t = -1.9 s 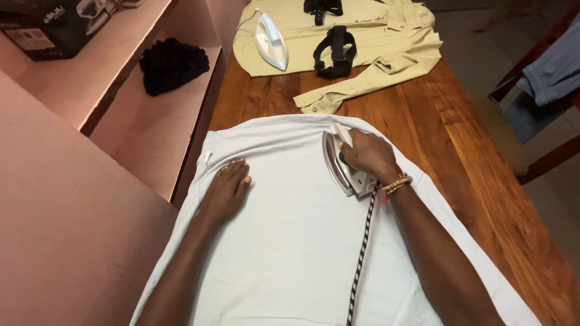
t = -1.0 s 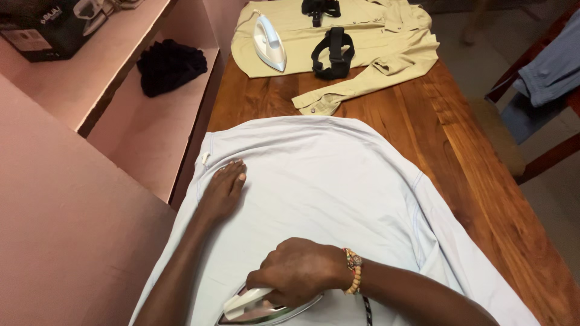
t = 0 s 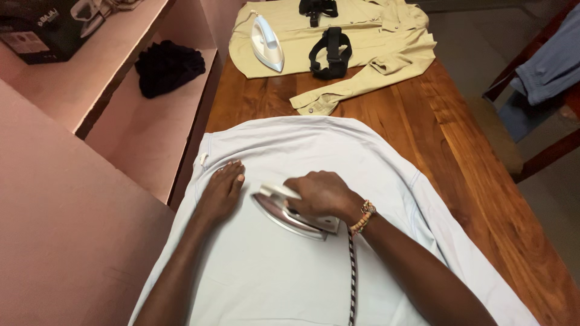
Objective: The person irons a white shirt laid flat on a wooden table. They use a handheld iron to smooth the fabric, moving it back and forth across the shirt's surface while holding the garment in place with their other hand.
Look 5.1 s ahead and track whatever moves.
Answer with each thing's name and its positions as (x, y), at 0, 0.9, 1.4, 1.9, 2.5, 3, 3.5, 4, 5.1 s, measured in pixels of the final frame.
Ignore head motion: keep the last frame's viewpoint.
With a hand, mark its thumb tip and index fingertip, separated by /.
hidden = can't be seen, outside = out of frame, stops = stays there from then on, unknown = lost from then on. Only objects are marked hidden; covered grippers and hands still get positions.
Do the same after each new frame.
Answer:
white and chrome iron with striped cord: (295, 213) (347, 168) (323, 195) (273, 297) (262, 257) (302, 200) (337, 178) (358, 161) (383, 141)
white shirt: (311, 250) (311, 250) (311, 250) (311, 250) (311, 250) (311, 250) (311, 250) (311, 250) (332, 245)
left hand: (241, 177)/(242, 166) (242, 178)/(242, 167) (239, 176)/(242, 166) (239, 176)/(241, 165) (233, 172)/(239, 164) (237, 174)/(242, 165) (238, 175)/(242, 166) (240, 175)/(244, 165) (269, 179)/(266, 165)
right hand: (288, 204)/(291, 196) (343, 150)/(352, 153) (315, 184)/(319, 177) (269, 295)/(268, 280) (260, 253)/(259, 240) (296, 190)/(299, 185) (334, 166)/(337, 162) (354, 146)/(361, 139) (384, 122)/(390, 120)

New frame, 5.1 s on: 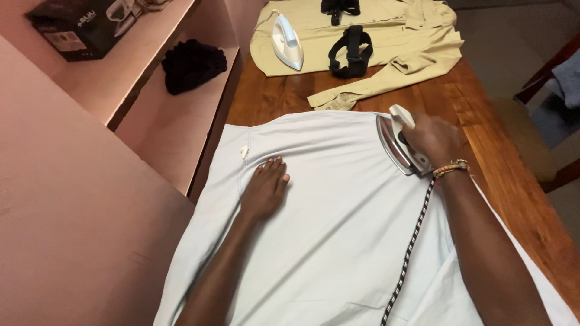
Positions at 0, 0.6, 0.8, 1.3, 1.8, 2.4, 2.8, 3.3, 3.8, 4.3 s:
white and chrome iron with striped cord: (402, 143) (425, 141) (430, 139) (425, 144) (420, 136) (317, 267) (301, 296) (302, 255) (337, 204) (370, 184)
white shirt: (346, 245) (370, 249) (373, 248) (358, 236) (349, 250) stops
left hand: (286, 177)/(283, 164) (313, 179)/(307, 164) (315, 178)/(310, 164) (297, 162)/(299, 154) (288, 167)/(294, 145) (291, 180)/(293, 166) (291, 178)/(293, 164) (289, 174)/(291, 163) (286, 175)/(292, 162) (289, 179)/(292, 164)
right hand: (404, 124)/(411, 122) (436, 132)/(438, 123) (440, 127)/(444, 123) (439, 132)/(441, 126) (425, 121)/(433, 109) (318, 259)/(310, 243) (299, 290)/(300, 275) (299, 249)/(305, 240) (335, 192)/(340, 188) (374, 172)/(380, 166)

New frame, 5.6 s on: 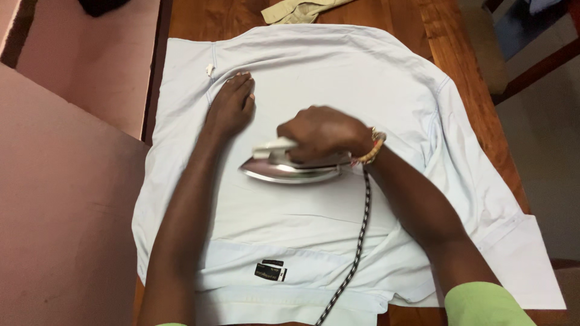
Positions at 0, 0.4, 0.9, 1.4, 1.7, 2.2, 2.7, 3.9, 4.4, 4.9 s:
white and chrome iron with striped cord: (292, 164) (282, 199) (279, 212) (280, 194) (297, 163) (326, 121) (374, 97) (291, 203) (281, 222) (294, 168)
left hand: (251, 97)/(252, 81) (253, 98)/(251, 95) (266, 110)/(255, 90) (259, 106)/(253, 88) (258, 106)/(253, 89) (259, 107)/(254, 89) (259, 107)/(254, 88) (258, 105)/(253, 86) stops
right hand: (289, 155)/(294, 144) (282, 194)/(274, 181) (273, 215)/(272, 200) (264, 193)/(270, 181) (289, 158)/(298, 152) (322, 109)/(329, 107) (376, 81)/(383, 76) (282, 205)/(280, 189) (264, 229)/(274, 210) (290, 158)/(294, 151)

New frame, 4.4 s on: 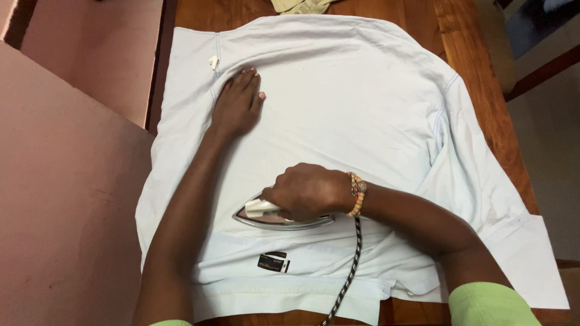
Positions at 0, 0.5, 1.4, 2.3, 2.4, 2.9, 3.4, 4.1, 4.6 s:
white and chrome iron with striped cord: (283, 213) (297, 160) (352, 98) (312, 135) (299, 153) (277, 169) (304, 135) (345, 95) (384, 74)
right hand: (266, 219)/(276, 201) (293, 148)/(297, 143) (357, 84)/(358, 77) (298, 116)/(309, 114) (287, 140)/(294, 133) (269, 164)/(264, 145) (304, 126)/(294, 108) (342, 79)/(342, 58) (384, 53)/(394, 39)

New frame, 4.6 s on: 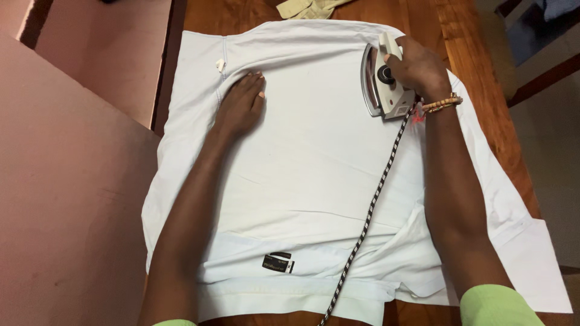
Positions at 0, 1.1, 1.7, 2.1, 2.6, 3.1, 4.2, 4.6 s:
white and chrome iron with striped cord: (386, 79) (273, 210) (302, 156) (323, 112) (363, 94) (367, 83) (301, 118) (325, 151)
left hand: (261, 95)/(261, 78) (258, 94)/(260, 78) (258, 94)/(260, 77) (258, 94)/(259, 77) (258, 95)/(259, 77) (261, 93)/(263, 77) (303, 115)/(302, 88) (330, 147)/(333, 122)
right hand: (387, 58)/(396, 45) (273, 211)/(264, 191) (296, 151)/(301, 137) (313, 96)/(322, 94) (359, 74)/(365, 78) (365, 48)/(368, 65) (329, 53)/(332, 71) (362, 61)/(365, 61)

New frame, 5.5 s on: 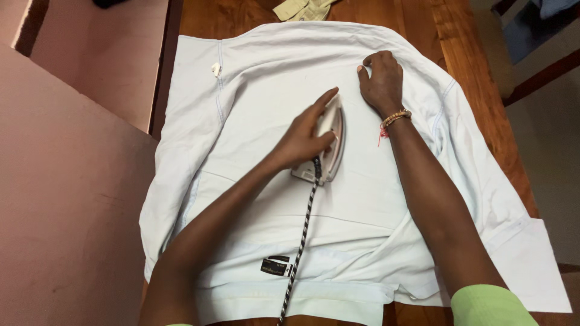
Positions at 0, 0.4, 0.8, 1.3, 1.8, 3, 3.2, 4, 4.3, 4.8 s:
white and chrome iron with striped cord: (322, 142) (276, 123) (251, 111) (285, 120) (342, 148) (280, 121) (264, 113) (272, 113) (328, 154) (345, 180)
left hand: (329, 137)/(334, 93) (282, 112)/(294, 87) (253, 95)/(260, 73) (294, 108)/(309, 83) (361, 131)/(377, 117) (288, 112)/(303, 96) (272, 101)/(284, 83) (280, 104)/(297, 85) (337, 145)/(364, 134) (361, 173)/(383, 167)
right hand: (360, 69)/(366, 65) (359, 71)/(366, 66) (361, 71)/(367, 66) (363, 66)/(367, 66) (375, 57)/(374, 60) (369, 63)/(371, 64) (369, 63)/(371, 64) (370, 64)/(371, 65) (375, 60)/(374, 62) (378, 57)/(377, 60)

